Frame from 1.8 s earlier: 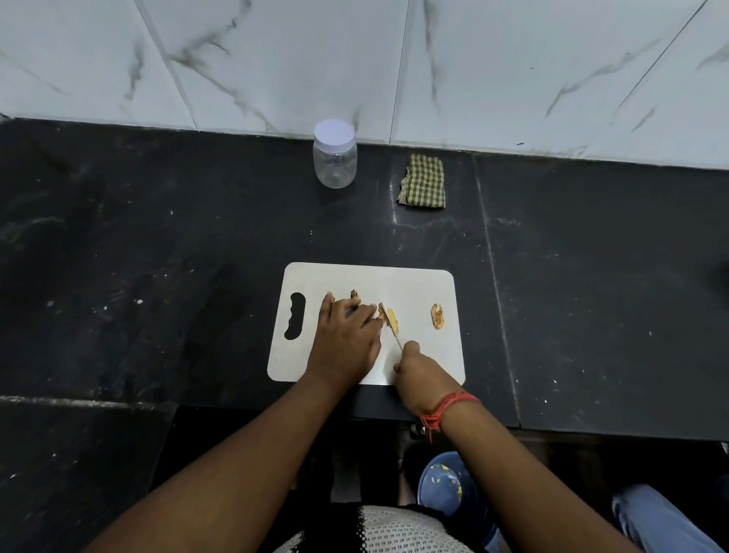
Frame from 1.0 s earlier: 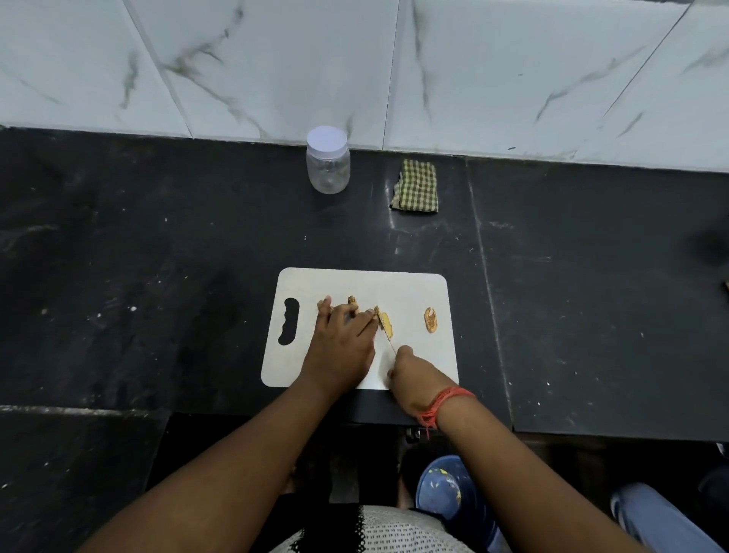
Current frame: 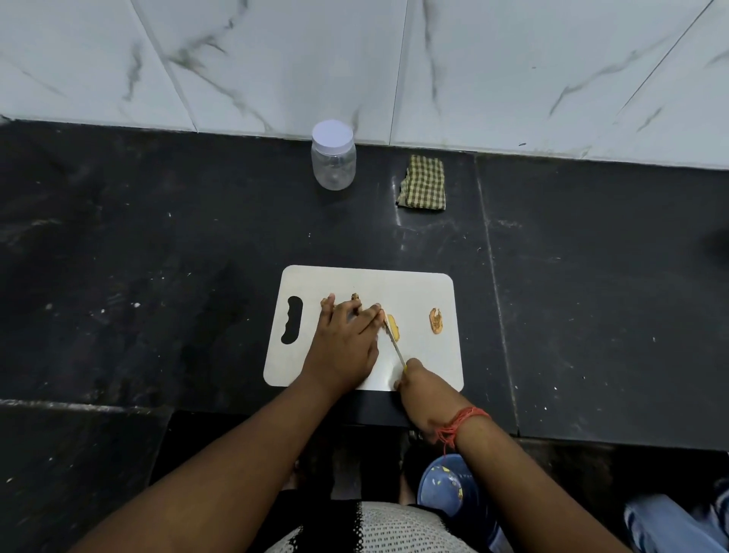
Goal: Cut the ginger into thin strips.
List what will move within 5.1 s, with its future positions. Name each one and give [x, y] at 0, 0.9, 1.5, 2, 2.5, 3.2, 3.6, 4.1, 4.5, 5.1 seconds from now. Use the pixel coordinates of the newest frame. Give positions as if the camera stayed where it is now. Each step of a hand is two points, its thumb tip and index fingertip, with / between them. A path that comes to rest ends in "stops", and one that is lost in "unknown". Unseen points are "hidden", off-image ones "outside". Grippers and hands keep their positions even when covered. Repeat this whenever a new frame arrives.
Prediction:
yellow-handled knife: [398, 349] [420, 340] [418, 330] [407, 336] [403, 337] [404, 343] [406, 350] [412, 366] [412, 353] [402, 340]
left hand: [371, 335]/[377, 311] [381, 338]/[384, 324] [394, 340]/[387, 323] [387, 338]/[385, 330] [389, 335]/[385, 332] [389, 336]/[384, 331] [389, 335]/[384, 332] [389, 336]/[384, 333] [385, 334]/[382, 327] [386, 336]/[380, 321]
right hand: [406, 382]/[407, 382] [413, 365]/[424, 378] [412, 352]/[420, 362] [416, 361]/[415, 365] [415, 368]/[411, 360] [418, 383]/[413, 370] [424, 394]/[421, 381] [432, 412]/[427, 406] [425, 385]/[420, 386] [413, 370]/[410, 371]

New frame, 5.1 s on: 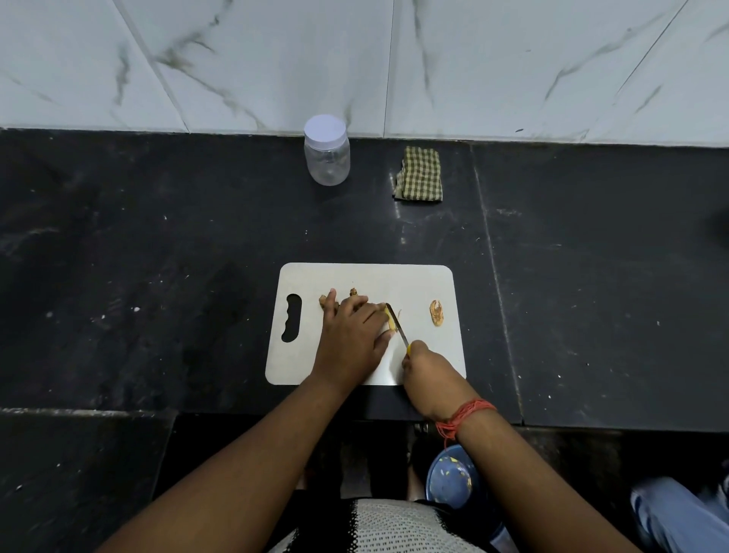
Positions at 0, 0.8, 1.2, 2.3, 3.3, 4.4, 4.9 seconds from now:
yellow-handled knife: [402, 334] [404, 342] [407, 348] [410, 370] [402, 352] [407, 358] [415, 345]
left hand: [386, 331]/[380, 316] [384, 329]/[382, 326] [384, 328]/[379, 316] [378, 328]/[377, 321] [372, 341]/[379, 327] [384, 334]/[387, 317] [388, 331]/[384, 316]
right hand: [414, 364]/[412, 364] [423, 378]/[417, 373] [428, 387]/[422, 382] [425, 404]/[424, 409] [423, 391]/[418, 396] [408, 385]/[416, 397] [412, 370]/[418, 384]

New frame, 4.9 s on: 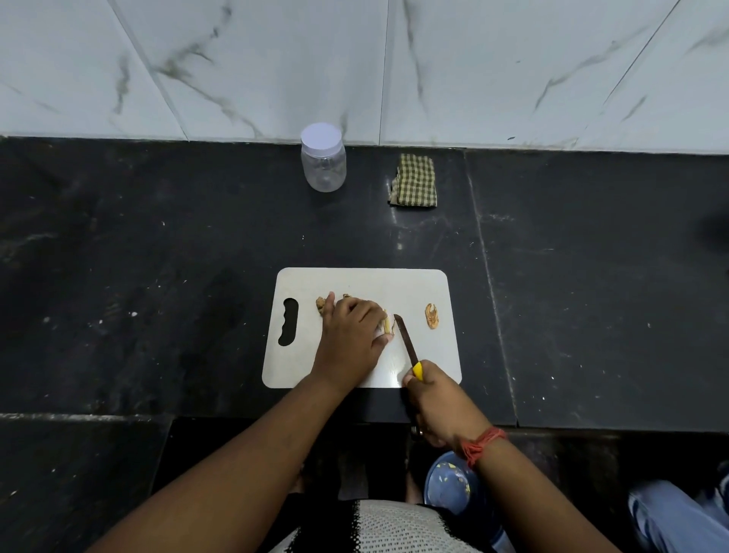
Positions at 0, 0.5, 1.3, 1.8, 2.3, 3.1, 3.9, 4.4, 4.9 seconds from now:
yellow-handled knife: [410, 348] [402, 340] [400, 346] [400, 344] [402, 370] [406, 365] [413, 348] [415, 338] [417, 334]
left hand: [384, 334]/[380, 319] [379, 346]/[384, 333] [369, 328]/[379, 307] [368, 330]/[379, 312] [368, 331]/[379, 313] [383, 338]/[382, 330] [369, 322]/[377, 315] [370, 305]/[373, 292] [382, 310]/[381, 303]
right hand: [407, 372]/[413, 386] [411, 366]/[412, 372] [412, 377]/[411, 381] [417, 386]/[411, 381] [404, 402]/[405, 408] [408, 394]/[415, 403] [411, 374]/[421, 389] [414, 365]/[422, 379] [415, 359]/[422, 373]

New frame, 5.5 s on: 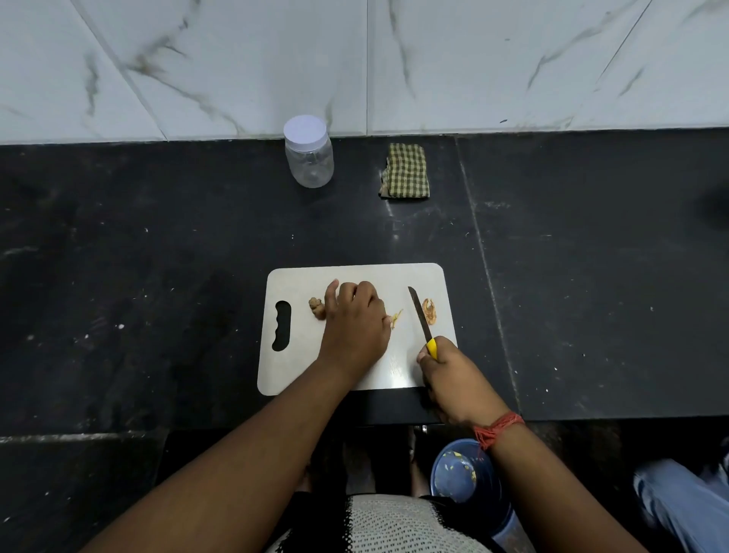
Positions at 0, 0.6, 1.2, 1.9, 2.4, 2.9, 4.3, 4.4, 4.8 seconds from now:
pale yellow ginger slice: [393, 319] [401, 318] [393, 312] [383, 304] [383, 302] [386, 306] [396, 301] [397, 300] [395, 294]
left hand: [384, 317]/[372, 313] [396, 321]/[393, 308] [387, 295]/[388, 289] [364, 312]/[364, 308] [385, 318]/[371, 315] [372, 295]/[377, 284] [401, 302]/[399, 275] [400, 301]/[393, 271] [397, 295]/[385, 266]

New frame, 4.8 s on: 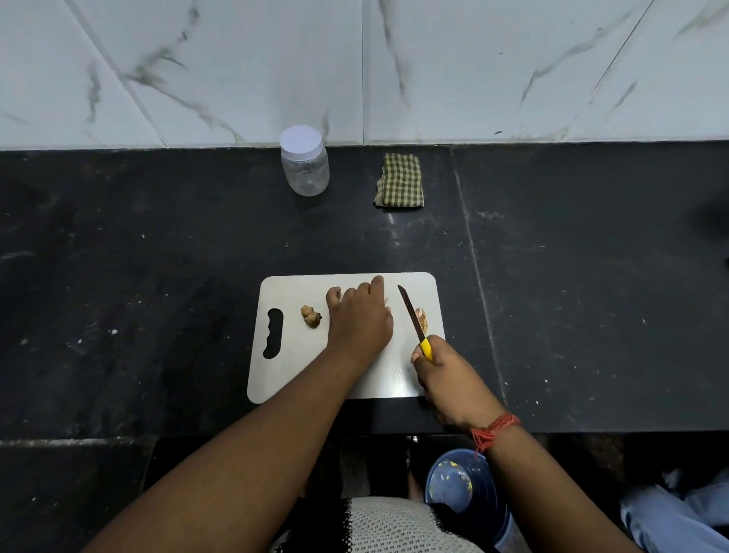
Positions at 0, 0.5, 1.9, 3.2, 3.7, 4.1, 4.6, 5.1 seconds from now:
yellow-handled knife: [417, 325] [406, 328] [385, 339] [374, 334] [376, 338] [377, 345] [382, 363] [389, 359]
narrow brownish ginger piece: hidden [347, 322] [366, 323] stops
left hand: [388, 304]/[378, 275] [334, 315]/[337, 305] [357, 326]/[357, 316] [356, 346]/[361, 329] [356, 346]/[358, 330] [356, 346]/[356, 332] [356, 345]/[355, 334] [354, 347]/[356, 323]
right hand: [413, 351]/[418, 362] [405, 354]/[408, 364] [388, 362]/[395, 372] [383, 369]/[384, 363] [390, 376]/[390, 373] [390, 383]/[387, 385] [400, 405]/[400, 410] [390, 387]/[397, 400]

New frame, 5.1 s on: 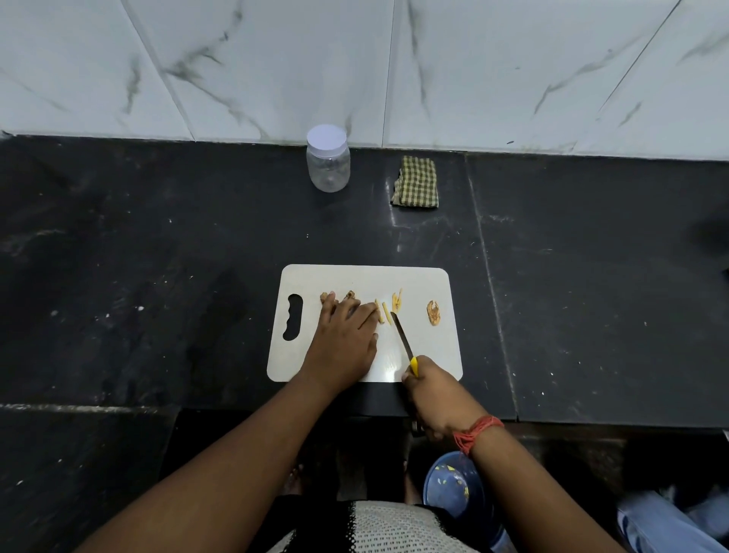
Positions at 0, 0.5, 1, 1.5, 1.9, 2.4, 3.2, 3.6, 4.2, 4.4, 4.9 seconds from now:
yellow-handled knife: [406, 343] [402, 330] [399, 322] [395, 325] [392, 334] [390, 335] [391, 335] [395, 331] [398, 327] [396, 328] [382, 328]
left hand: [370, 333]/[372, 312] [371, 335]/[375, 315] [371, 328]/[369, 313] [372, 323]/[372, 302] [374, 322]/[370, 299] [372, 321]/[370, 305] [361, 313]/[370, 307] [367, 314]/[369, 307] [360, 317]/[365, 303] [362, 319]/[365, 306] [357, 305]/[357, 304]
right hand: [406, 370]/[412, 382] [403, 355]/[409, 366] [401, 346]/[406, 356] [400, 351]/[406, 358] [402, 362]/[406, 366] [403, 362]/[405, 364] [410, 370]/[405, 369] [408, 361]/[409, 364] [405, 353]/[409, 359] [401, 354]/[407, 359] [394, 356]/[396, 358]

